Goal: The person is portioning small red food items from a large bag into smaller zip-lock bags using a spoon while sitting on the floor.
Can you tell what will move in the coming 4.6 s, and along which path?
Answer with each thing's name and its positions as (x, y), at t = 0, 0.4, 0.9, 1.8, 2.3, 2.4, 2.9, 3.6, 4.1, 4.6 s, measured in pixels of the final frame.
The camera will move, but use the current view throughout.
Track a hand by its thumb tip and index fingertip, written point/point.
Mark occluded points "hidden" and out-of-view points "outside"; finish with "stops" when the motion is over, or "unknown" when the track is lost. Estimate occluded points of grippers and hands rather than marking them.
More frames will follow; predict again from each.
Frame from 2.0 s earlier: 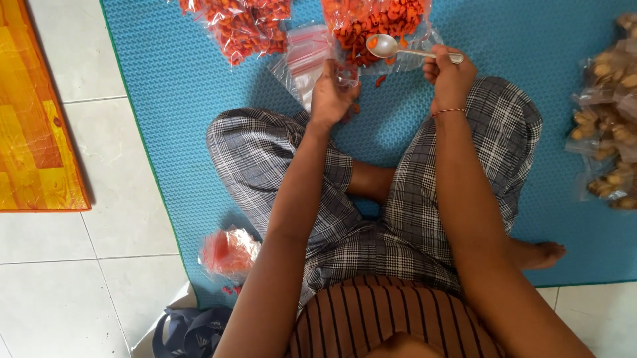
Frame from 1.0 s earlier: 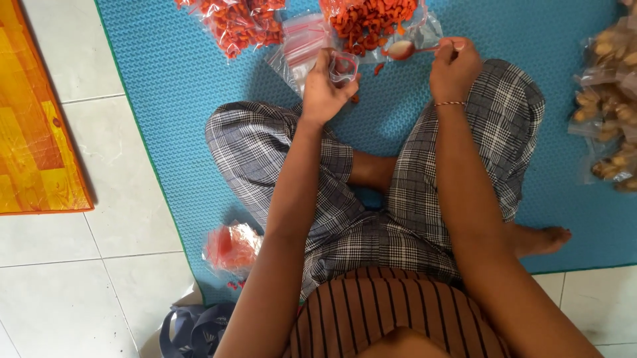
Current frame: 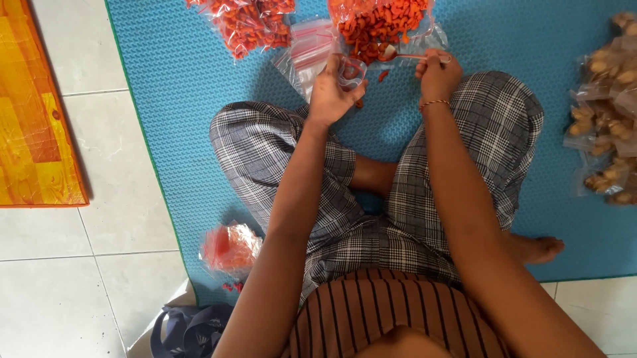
metal spoon: (408, 56) (417, 52) (387, 69) (397, 57) (394, 59) (392, 60) (397, 49) (403, 51) (413, 53) (393, 62)
right hand: (433, 56)/(428, 50) (445, 51)/(442, 47) (410, 61)/(407, 59) (417, 51)/(415, 49) (418, 54)/(412, 51) (413, 53)/(410, 51) (428, 44)/(424, 41) (430, 47)/(428, 43) (439, 48)/(439, 46) (415, 55)/(411, 53)

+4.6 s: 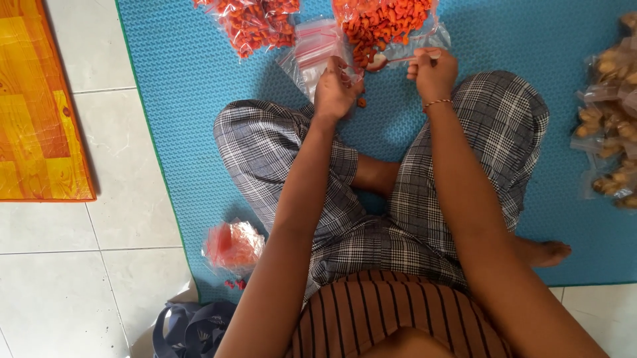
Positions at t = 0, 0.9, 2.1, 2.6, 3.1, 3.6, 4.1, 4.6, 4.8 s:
metal spoon: (398, 61) (398, 52) (394, 57) (397, 54) (380, 64) (401, 55) (394, 59) (393, 50) (400, 54)
right hand: (420, 54)/(416, 52) (428, 47)/(424, 44) (414, 51)/(412, 48) (427, 50)/(423, 45) (400, 63)/(398, 58) (424, 49)/(424, 47) (417, 53)/(414, 50) (422, 47)/(418, 44) (429, 49)/(426, 46)

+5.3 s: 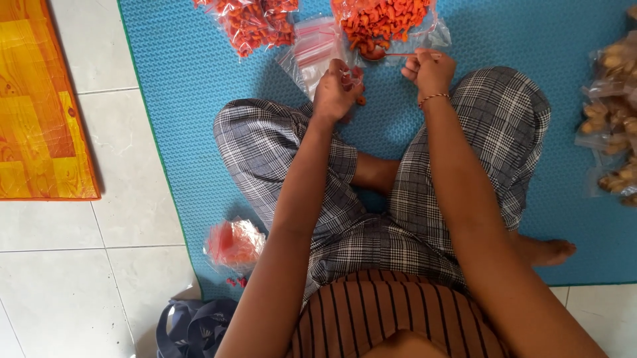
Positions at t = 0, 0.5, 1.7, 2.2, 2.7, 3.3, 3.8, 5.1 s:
metal spoon: (398, 55) (399, 50) (388, 66) (423, 36) (413, 24) (414, 25) (416, 50) (393, 61)
left hand: (360, 88)/(347, 71) (359, 90)/(348, 70) (361, 89)/(347, 67) (361, 87)/(347, 68) (363, 88)/(349, 67) (362, 86)/(346, 60) (369, 85)/(340, 31) (366, 80)/(351, 53)
right hand: (422, 52)/(418, 49) (423, 46)/(420, 44) (414, 61)/(411, 58) (448, 41)/(444, 35) (434, 29)/(431, 21) (442, 33)/(436, 27) (453, 51)/(446, 47) (414, 67)/(411, 61)

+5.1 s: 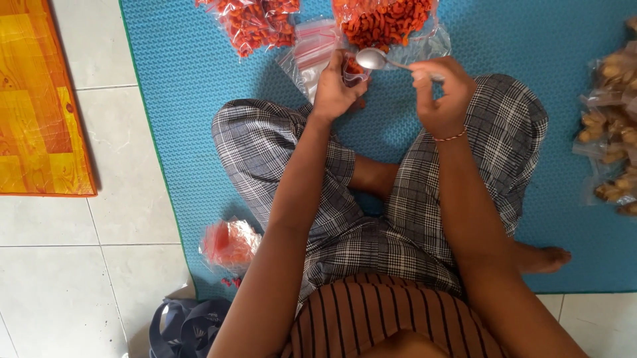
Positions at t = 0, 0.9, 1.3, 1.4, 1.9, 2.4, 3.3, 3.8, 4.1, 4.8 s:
metal spoon: (396, 66) (400, 58) (406, 58) (399, 62) (410, 52) (385, 75) hidden hidden hidden hidden
small zip-lock bag with red snacks: (354, 72) (352, 73) (351, 74) (351, 75) (354, 72) (360, 71) (366, 68) (370, 72) (370, 69) (372, 78)
left hand: (368, 84)/(354, 57) (364, 83)/(347, 62) (363, 85)/(347, 64) (363, 86)/(348, 63) (367, 85)/(349, 57) (373, 83)/(359, 60) (359, 79)/(351, 50) (368, 90)/(362, 56) (369, 91)/(368, 64) (367, 77)/(374, 63)
right hand: (417, 72)/(414, 67) (422, 58)/(417, 54) (437, 56)/(431, 52) (430, 59)/(425, 55) (430, 59)/(427, 50) (396, 97)/(399, 87) (384, 61)/(378, 47) (379, 68)/(380, 48) (391, 59)/(387, 44) (387, 62)/(384, 51)

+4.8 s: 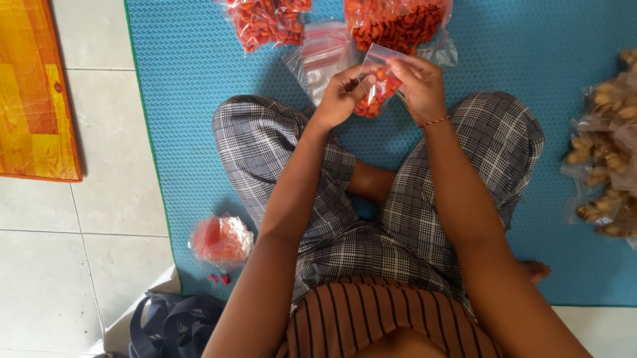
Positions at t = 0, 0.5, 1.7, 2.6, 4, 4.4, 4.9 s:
small zip-lock bag with red snacks: (379, 83) (375, 92) stops
left hand: (374, 80)/(383, 68) (371, 76)/(380, 68) (370, 77)/(371, 74) (373, 82)/(373, 77) (368, 76)/(370, 72) (366, 76)/(368, 74) (372, 81)/(375, 80)
right hand: (395, 68)/(393, 56) (381, 77)/(380, 68) (381, 79)/(383, 74) (378, 81)/(381, 78) (383, 75)/(386, 75) (383, 77)/(387, 76) (380, 79)/(382, 79)

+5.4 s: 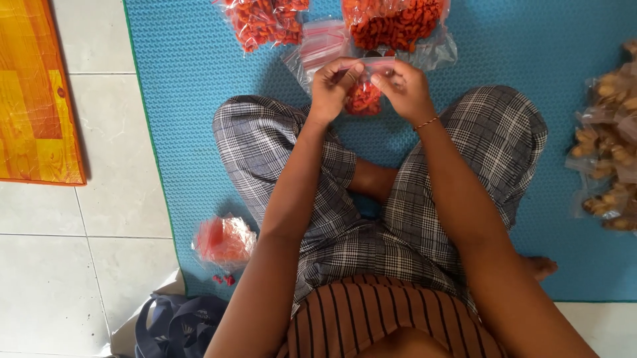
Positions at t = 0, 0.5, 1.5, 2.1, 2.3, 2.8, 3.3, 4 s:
small zip-lock bag with red snacks: (366, 87) (364, 36) outside outside stops
empty small zip-lock bag: hidden (331, 65) (331, 65) (331, 65) (332, 75) (365, 105) (396, 71) (371, 77)
left hand: (360, 70)/(362, 63) (380, 106)/(361, 91) (379, 93)/(372, 90) (334, 72)/(328, 66) (338, 78)/(321, 66) (372, 104)/(377, 99) (370, 76)/(357, 72) (363, 93)/(366, 95)
right hand: (374, 80)/(374, 66) (383, 21)/(378, 7) outside (352, 91)/(361, 88) (351, 89)/(359, 92) (382, 96)/(388, 64) (416, 70)/(420, 61) (363, 107)/(367, 82)

